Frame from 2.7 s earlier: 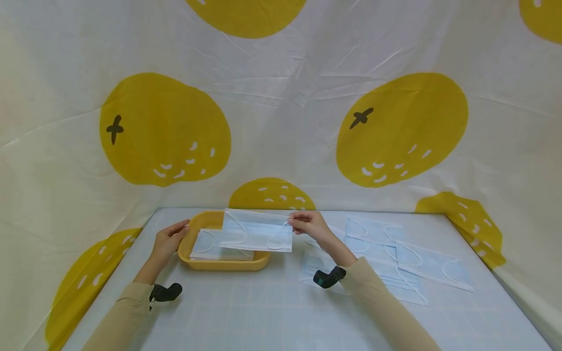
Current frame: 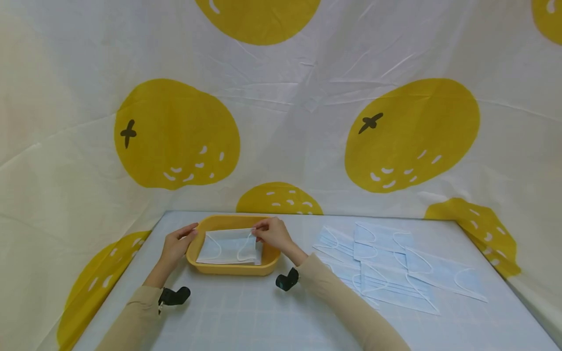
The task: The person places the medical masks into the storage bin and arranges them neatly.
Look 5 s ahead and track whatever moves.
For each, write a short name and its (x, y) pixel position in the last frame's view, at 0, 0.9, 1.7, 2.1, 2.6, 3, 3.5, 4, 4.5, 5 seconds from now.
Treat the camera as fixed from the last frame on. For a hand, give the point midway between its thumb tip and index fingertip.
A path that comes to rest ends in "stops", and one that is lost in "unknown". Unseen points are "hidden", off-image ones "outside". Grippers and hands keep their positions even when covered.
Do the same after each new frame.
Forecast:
right hand: (250, 233) (251, 235) (253, 228) (261, 226) (274, 227) (288, 228) (306, 231) (328, 234) (349, 239) (370, 240)

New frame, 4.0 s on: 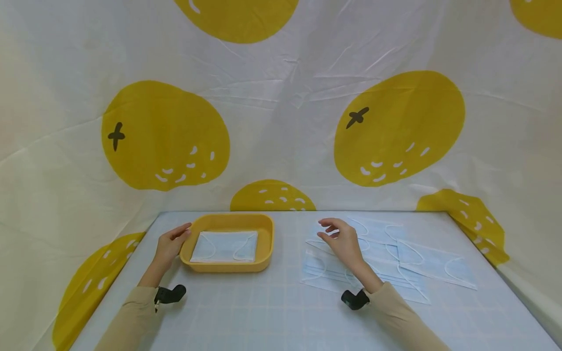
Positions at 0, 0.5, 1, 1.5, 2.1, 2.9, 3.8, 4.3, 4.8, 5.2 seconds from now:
right hand: (319, 230) (340, 234) (360, 234) (382, 237) (408, 243) (441, 256) (463, 258) (468, 257) stops

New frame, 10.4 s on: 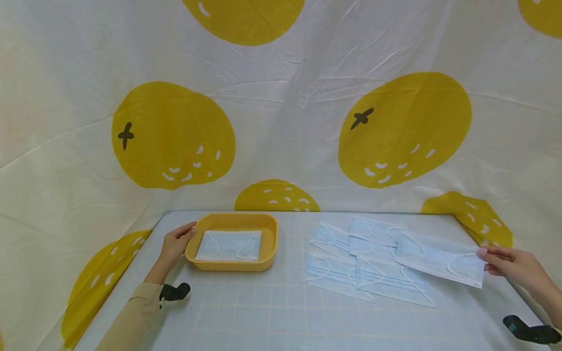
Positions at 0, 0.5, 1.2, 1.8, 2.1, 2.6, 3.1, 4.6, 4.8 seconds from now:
light blue medical mask: (440, 258) (436, 252) (409, 250) (383, 247) (372, 247) (353, 247) (336, 243) (279, 238) (272, 238)
right hand: (486, 253) (485, 246) (451, 245) (420, 241) (407, 240) (385, 238) (366, 233) (308, 227) (301, 226)

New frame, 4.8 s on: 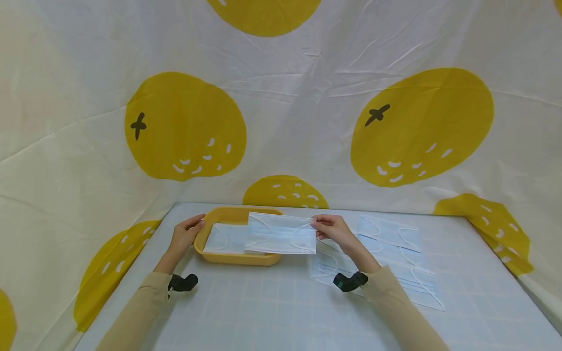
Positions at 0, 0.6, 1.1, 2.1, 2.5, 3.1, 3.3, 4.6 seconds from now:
light blue medical mask: (281, 234) (261, 232) (248, 231) (237, 229) (235, 231) (234, 235) stops
right hand: (311, 223) (289, 220) (276, 220) (262, 217) (259, 219) (255, 223) stops

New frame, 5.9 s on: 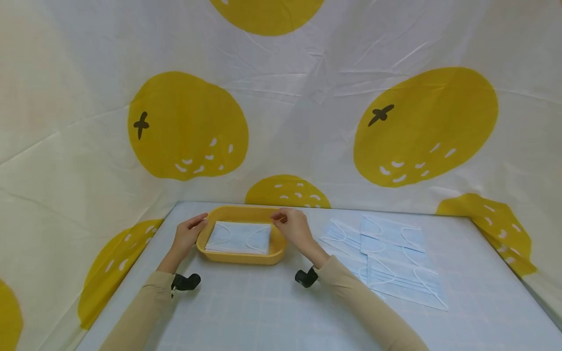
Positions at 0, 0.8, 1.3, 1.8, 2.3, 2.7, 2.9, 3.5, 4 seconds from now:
right hand: (271, 221) (293, 227) (311, 232) (327, 237) (350, 241) (366, 243) (376, 243) (400, 246) (424, 248)

